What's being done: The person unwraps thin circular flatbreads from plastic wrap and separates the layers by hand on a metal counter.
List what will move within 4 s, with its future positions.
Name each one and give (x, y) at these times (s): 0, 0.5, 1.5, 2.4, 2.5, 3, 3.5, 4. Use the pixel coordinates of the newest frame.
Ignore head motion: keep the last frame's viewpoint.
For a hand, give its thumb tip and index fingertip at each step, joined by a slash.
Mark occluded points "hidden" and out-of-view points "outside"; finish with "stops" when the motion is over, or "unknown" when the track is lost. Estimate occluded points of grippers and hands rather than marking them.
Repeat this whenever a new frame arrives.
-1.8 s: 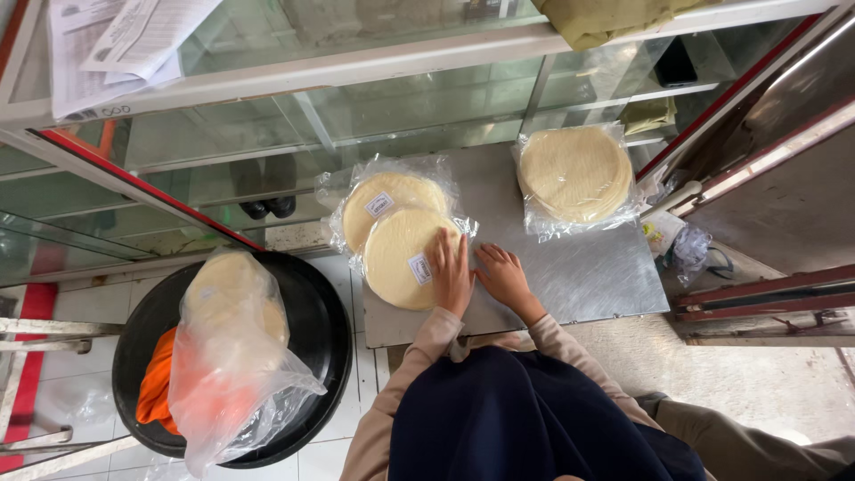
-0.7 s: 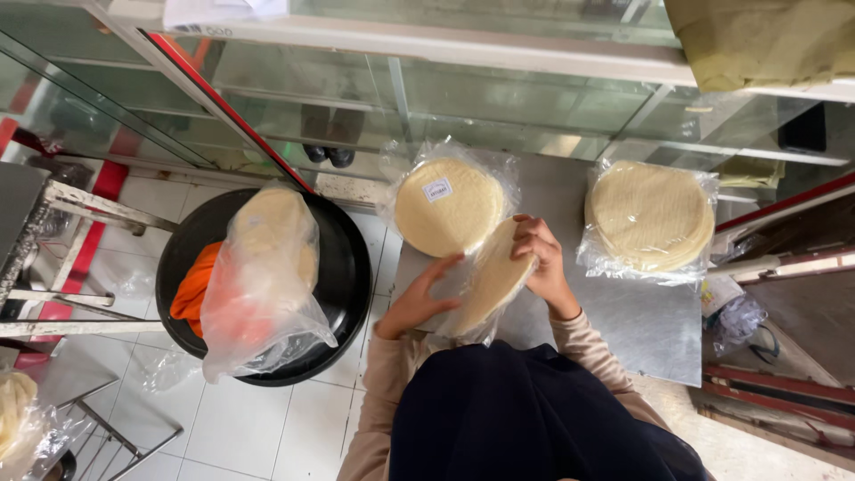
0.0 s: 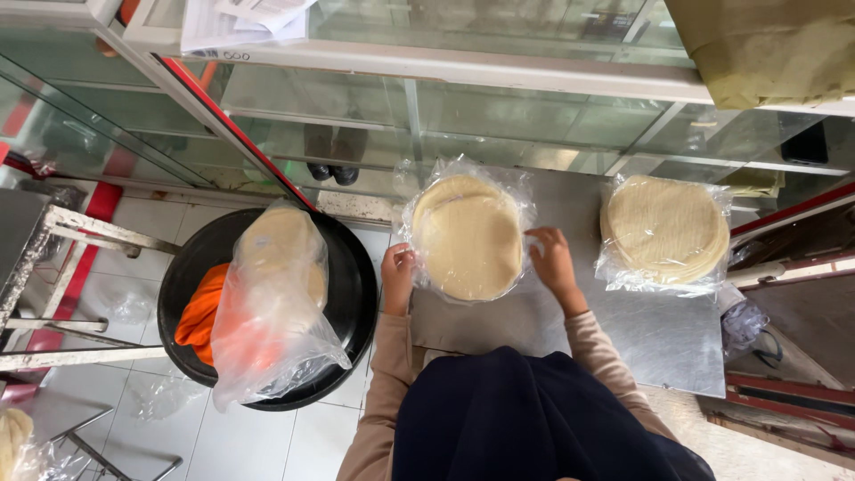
stack of round flatbreads: (470, 247) (484, 254) (549, 295) (529, 314) (528, 313) (556, 293) (526, 284) (507, 315)
clear plastic wrapper: (470, 251) (486, 267) (569, 291) (545, 315) (544, 316) (580, 301) (550, 295) (525, 323)
small white paper label: hidden hidden hidden (534, 308) (532, 307) (566, 292) (538, 281) (512, 313)
left hand: (408, 251)/(408, 243) (457, 249)/(457, 244) (591, 310)/(595, 308) (493, 300)/(482, 290) (487, 306)/(473, 295) (499, 265)/(496, 265) (456, 248)/(455, 248) (475, 260)/(493, 270)
right hand: (532, 245)/(527, 230) (480, 257)/(475, 258) (588, 304)/(581, 288) (563, 314)/(562, 299) (562, 311)/(558, 298) (602, 312)/(594, 305) (570, 302)/(565, 293) (545, 323)/(549, 305)

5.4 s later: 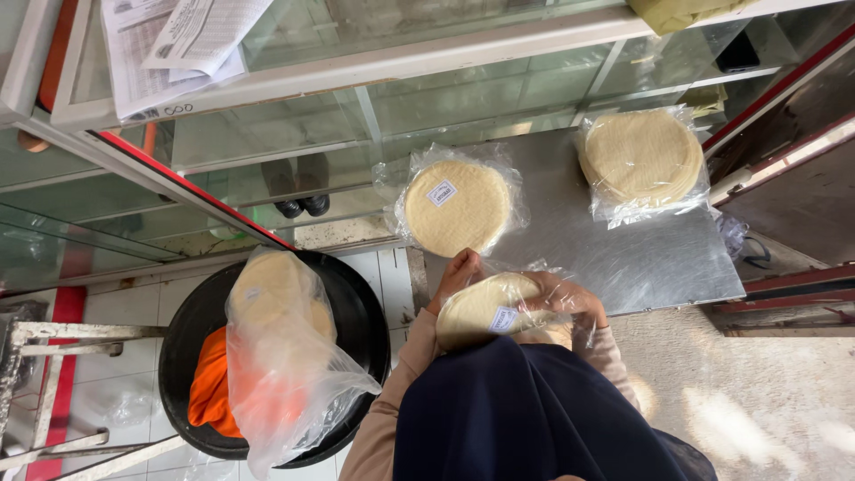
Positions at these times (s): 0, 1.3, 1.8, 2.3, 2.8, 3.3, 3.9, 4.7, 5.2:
stack of round flatbreads: (488, 310) (538, 286) (537, 228) (625, 172) (507, 238) (499, 246) (468, 252) (487, 218) (457, 241)
clear plastic wrapper: (508, 305) (540, 285) (497, 261) (529, 282) (567, 277) stops
small white paper label: (504, 319) (554, 276) (559, 223) (642, 172) (551, 220) (548, 223) (545, 203) (539, 171) (539, 171)
left hand: (481, 257)/(477, 263) (501, 258)/(506, 262) (416, 257)/(423, 257) (461, 260)/(458, 257) (489, 254)/(487, 241) (486, 262)/(484, 246) (439, 269)/(444, 257) (498, 247)/(494, 241) (406, 262)/(411, 264)
right hand: (555, 305)/(510, 276) (555, 268)/(541, 253) (577, 223)/(573, 214) (656, 195)/(660, 175) (547, 231)/(565, 192) (520, 234)/(520, 229) (532, 184)/(534, 181) (504, 260)/(498, 218) (556, 199)/(545, 197)

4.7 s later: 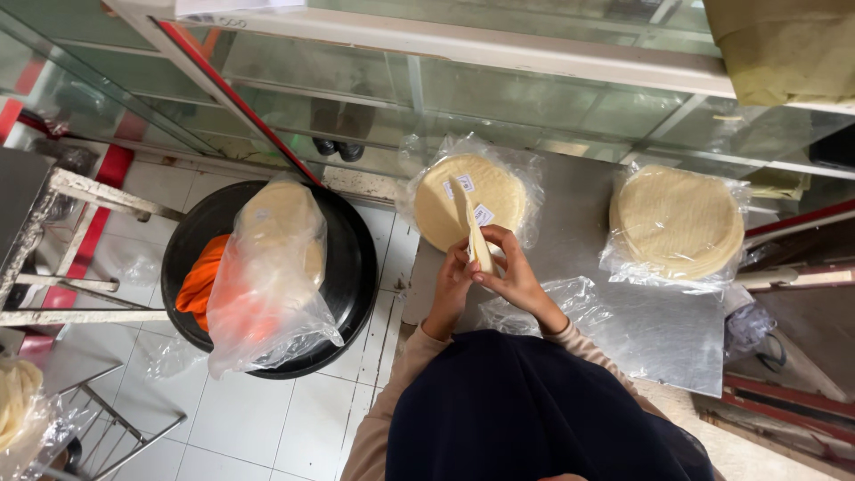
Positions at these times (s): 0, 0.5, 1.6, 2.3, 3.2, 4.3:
stack of round flatbreads: (472, 230) (442, 239) (427, 225) stops
clear plastic wrapper: (545, 310) (545, 310) (545, 310) (545, 310) (556, 229) (562, 227)
thin bunch of flatbreads: hidden (522, 234) (482, 228) (483, 230) (460, 231) (499, 240)
left hand: (475, 261)/(474, 254) (391, 242)/(395, 246) (439, 241)/(437, 237) (435, 236)/(433, 234) (430, 234)/(437, 234) (518, 266)/(522, 270)
right hand: (474, 276)/(485, 233) (554, 233)/(544, 227) (515, 226)/(507, 223) (525, 235)/(529, 225) (550, 207)/(543, 196) (528, 266)/(525, 258)

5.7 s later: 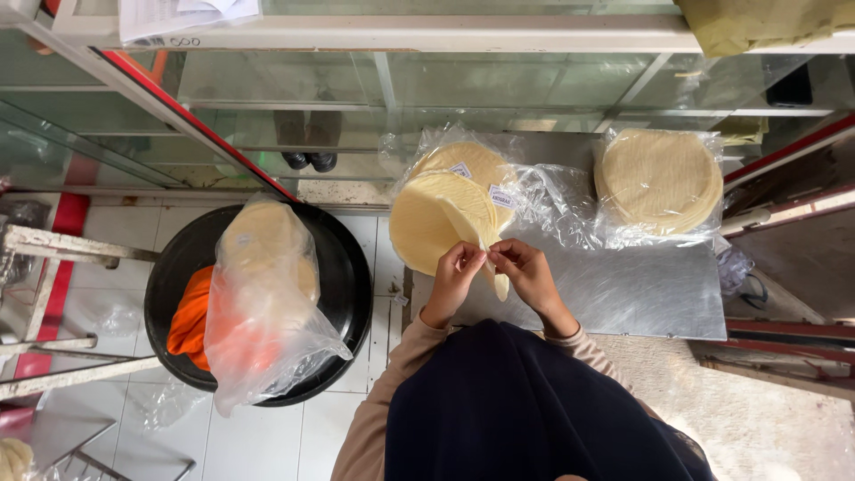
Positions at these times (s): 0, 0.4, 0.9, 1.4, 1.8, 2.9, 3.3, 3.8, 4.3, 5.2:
thin bunch of flatbreads: (474, 230) (469, 235) (457, 244) (471, 270) (471, 259) (474, 275) (474, 274) (477, 279) (495, 291) (402, 231)
left hand: (482, 255)/(483, 260) (466, 254)/(465, 261) (446, 252)/(443, 259) (454, 266)/(450, 271) (463, 272)/(454, 276) (461, 268)/(461, 274) (464, 273)/(467, 277) (469, 268)/(470, 274) (491, 281)/(490, 278) (382, 209)/(401, 186)
right hand: (494, 255)/(489, 251) (486, 253)/(481, 252) (459, 265)/(455, 263) (489, 265)/(483, 270) (470, 272)/(466, 275) (467, 279)/(469, 279) (478, 275)/(474, 278) (473, 284)/(474, 288) (509, 288)/(503, 290) (714, 321)/(697, 305)

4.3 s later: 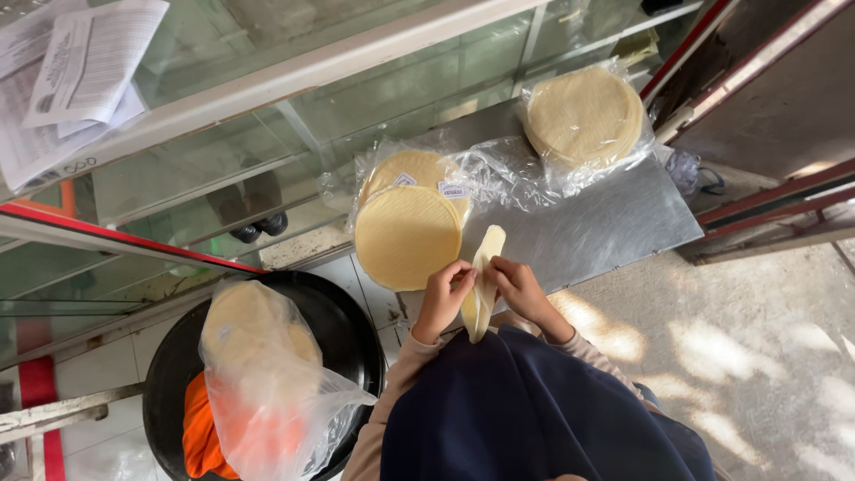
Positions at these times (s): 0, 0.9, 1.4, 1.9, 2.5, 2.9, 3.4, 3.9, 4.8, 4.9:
thin bunch of flatbreads: (481, 281) (374, 259) (530, 221) (583, 234) (544, 252) (473, 274) (562, 248) (574, 243) stops
single thin flatbread: hidden (659, 241) (695, 211) (695, 211) (695, 211) (695, 211) hidden hidden hidden hidden
single thin flatbread: hidden hidden hidden hidden (600, 240) (635, 223) (639, 234) stops
left hand: (473, 272)/(472, 270) (347, 245)/(357, 218) (506, 230)/(508, 231) (584, 230)/(579, 231) (509, 254)/(514, 242) (442, 277)/(441, 249) (547, 233)/(548, 234) (572, 233)/(569, 233) (569, 240)/(567, 240) (561, 242)/(562, 243)
right hand: (492, 272)/(488, 277) (682, 231)/(662, 223) (561, 229)/(554, 226) (592, 233)/(591, 229) (617, 207)/(608, 213) (668, 196)/(656, 197) (581, 244)/(579, 240) (611, 228)/(600, 225) stops

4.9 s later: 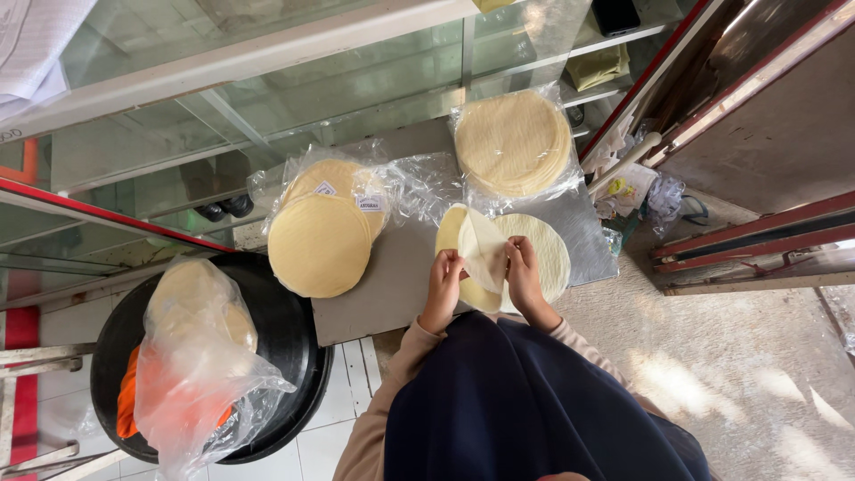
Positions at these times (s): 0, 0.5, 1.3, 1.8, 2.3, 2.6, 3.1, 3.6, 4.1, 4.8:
thin bunch of flatbreads: (470, 258) (465, 273) (417, 266) (310, 328) (417, 259) (440, 261) (475, 247) (463, 253) stops
single thin flatbread: hidden hidden (497, 253) (589, 247) (522, 261) stops
left hand: (460, 258)/(463, 259) (479, 263)/(472, 263) (370, 274)/(380, 254) (284, 317)/(276, 300) (414, 269)/(418, 265) (425, 258)/(431, 261) (449, 253)/(438, 236) (475, 257)/(470, 250) (477, 261)/(475, 257) (415, 249)/(430, 238)
right hand: (509, 244)/(504, 246) (473, 267)/(473, 259) (535, 236)/(522, 234) (592, 224)/(585, 223) (477, 273)/(476, 258) (478, 254)/(474, 238) (503, 247)/(496, 242) (486, 255)/(481, 248) (486, 258)/(485, 252) (508, 240)/(507, 243)

